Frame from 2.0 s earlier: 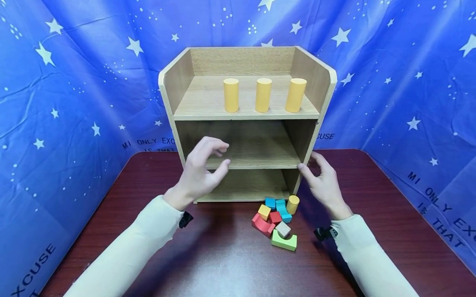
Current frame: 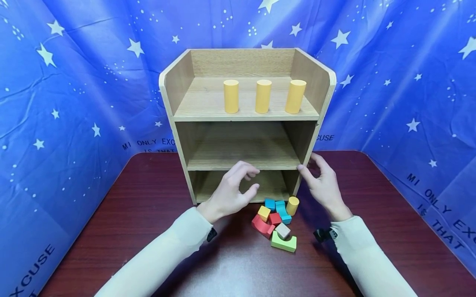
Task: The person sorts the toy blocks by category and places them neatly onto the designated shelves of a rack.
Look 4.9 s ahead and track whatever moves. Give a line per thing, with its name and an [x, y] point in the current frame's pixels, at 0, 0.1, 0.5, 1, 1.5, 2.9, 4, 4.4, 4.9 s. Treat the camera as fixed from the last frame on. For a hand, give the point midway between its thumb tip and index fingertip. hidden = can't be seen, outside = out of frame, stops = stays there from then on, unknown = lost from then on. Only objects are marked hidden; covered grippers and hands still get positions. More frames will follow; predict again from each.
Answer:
left hand: [262, 180] [263, 182] [267, 183] [274, 188] [280, 192] [295, 202] [298, 205] stops

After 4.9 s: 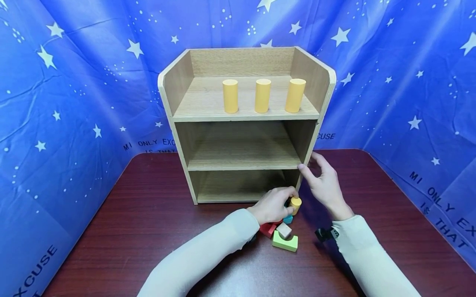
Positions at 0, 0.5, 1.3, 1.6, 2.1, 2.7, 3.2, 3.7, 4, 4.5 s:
yellow cylinder block: [295, 205] [295, 202] [294, 202] [292, 203] [286, 203] [277, 203] [263, 199] [254, 196] [249, 194] [239, 190]
left hand: [300, 204] [300, 201] [299, 202] [298, 202] [291, 202] [282, 202] [268, 199] [259, 196] [254, 194] [242, 189]

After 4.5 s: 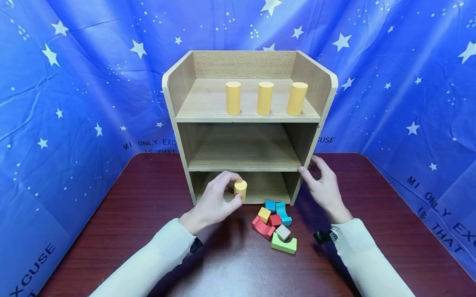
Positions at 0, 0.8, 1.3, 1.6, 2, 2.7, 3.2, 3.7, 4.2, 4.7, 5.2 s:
yellow cylinder block: [240, 191] [226, 178] [219, 169] [215, 161] [211, 149] [205, 124] [204, 106] [204, 98] stops
left hand: [243, 191] [228, 176] [221, 167] [217, 159] [212, 147] [206, 119] [205, 99] [204, 91] stops

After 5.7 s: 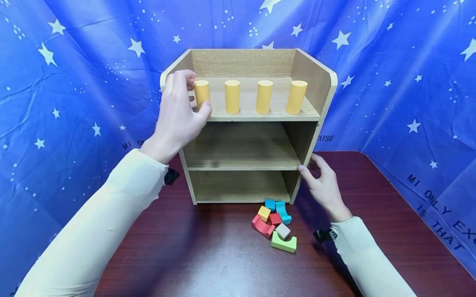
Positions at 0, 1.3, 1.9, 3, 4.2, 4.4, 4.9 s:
left hand: [202, 88] [198, 116] [213, 143] [243, 180] [256, 198] [258, 202] [261, 214]

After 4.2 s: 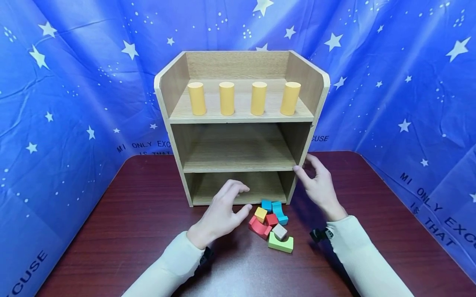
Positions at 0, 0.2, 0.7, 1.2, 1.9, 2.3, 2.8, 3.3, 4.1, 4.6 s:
left hand: [252, 199] [254, 203] [257, 215] [260, 221] [261, 225] [260, 226] [258, 225] [258, 227] [260, 229] [259, 231]

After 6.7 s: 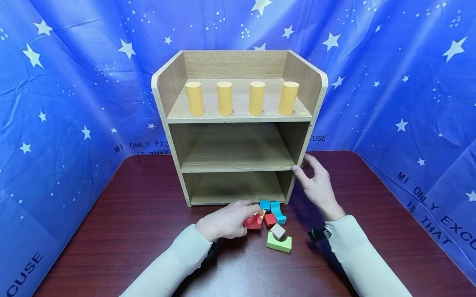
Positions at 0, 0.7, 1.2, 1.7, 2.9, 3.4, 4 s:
red arch block: [252, 222] [251, 207] [254, 196] [261, 182] [269, 161] [271, 158] [272, 157]
left hand: [256, 225] [256, 209] [259, 198] [264, 184] [274, 162] [276, 158] [277, 157]

